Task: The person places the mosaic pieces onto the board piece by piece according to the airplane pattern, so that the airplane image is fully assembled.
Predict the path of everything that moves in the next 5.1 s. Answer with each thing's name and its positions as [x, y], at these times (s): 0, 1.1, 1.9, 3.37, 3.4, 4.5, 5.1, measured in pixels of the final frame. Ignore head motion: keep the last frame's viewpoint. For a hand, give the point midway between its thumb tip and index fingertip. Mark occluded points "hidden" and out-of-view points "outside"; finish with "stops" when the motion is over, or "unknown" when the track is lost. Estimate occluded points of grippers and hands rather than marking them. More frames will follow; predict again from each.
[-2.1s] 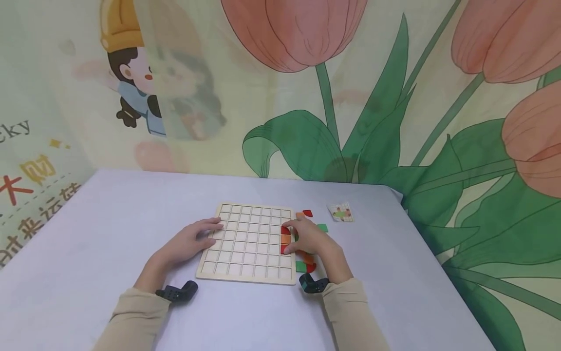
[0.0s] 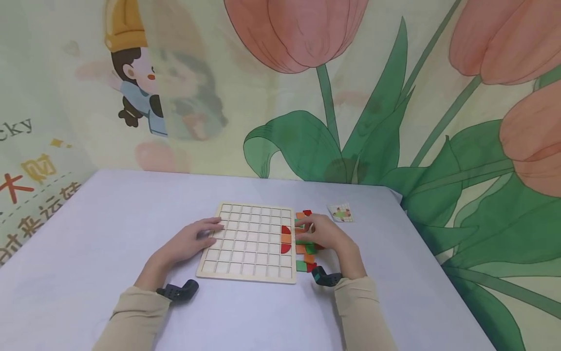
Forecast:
orange square tile: [300, 215] [300, 215] [300, 215] [301, 216] [301, 216] [279, 238] [275, 247]
right hand: [294, 234] [321, 227] [316, 225] [303, 217] [303, 217] [282, 239] [275, 249]

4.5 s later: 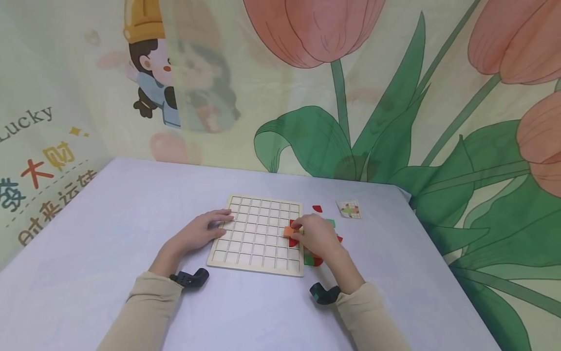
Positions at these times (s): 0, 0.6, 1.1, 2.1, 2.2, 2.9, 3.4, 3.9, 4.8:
orange square tile: [288, 232] [284, 241] stops
right hand: [291, 233] [284, 243] [283, 244] [283, 244] [282, 244] [282, 244] [281, 245] [280, 245] [287, 240]

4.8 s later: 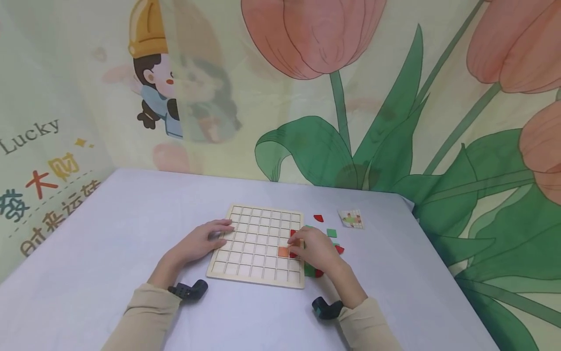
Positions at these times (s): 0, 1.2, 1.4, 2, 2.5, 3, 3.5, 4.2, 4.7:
right hand: [287, 249] [310, 239] [311, 239] [310, 240] [311, 240] [310, 241] [310, 240] [307, 234] [302, 233]

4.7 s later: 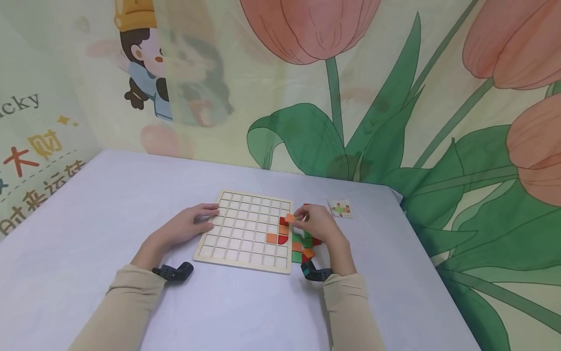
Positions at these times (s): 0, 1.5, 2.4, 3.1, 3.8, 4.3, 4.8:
orange square tile: [290, 219] [273, 229] stops
right hand: [292, 222] [273, 232] [273, 231] [273, 230] [276, 227] [312, 216] [318, 223]

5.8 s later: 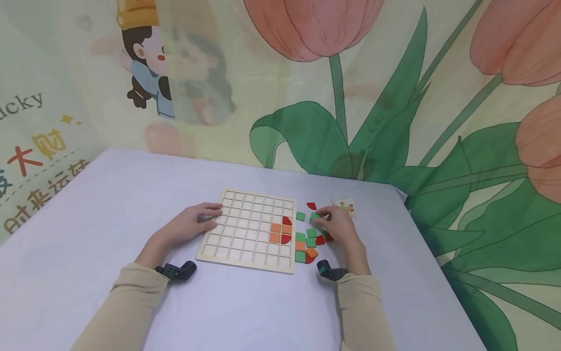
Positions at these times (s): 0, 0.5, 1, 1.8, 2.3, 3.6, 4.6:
green square tile: [315, 217] [300, 215] [280, 220] [264, 226] stops
right hand: [313, 218] [297, 217] [278, 221] [262, 228] [261, 229] [297, 213] [300, 218]

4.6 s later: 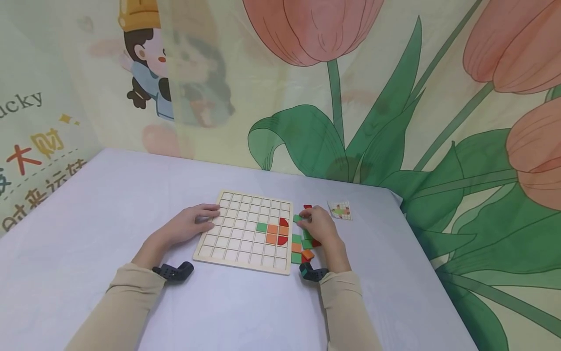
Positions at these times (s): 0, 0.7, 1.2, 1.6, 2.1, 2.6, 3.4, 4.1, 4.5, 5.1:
green square tile: [297, 218] [284, 212] [260, 236] stops
right hand: [297, 220] [283, 214] [260, 238] [259, 240] [260, 241] [258, 238] [276, 226] [305, 233] [301, 229] [300, 227]

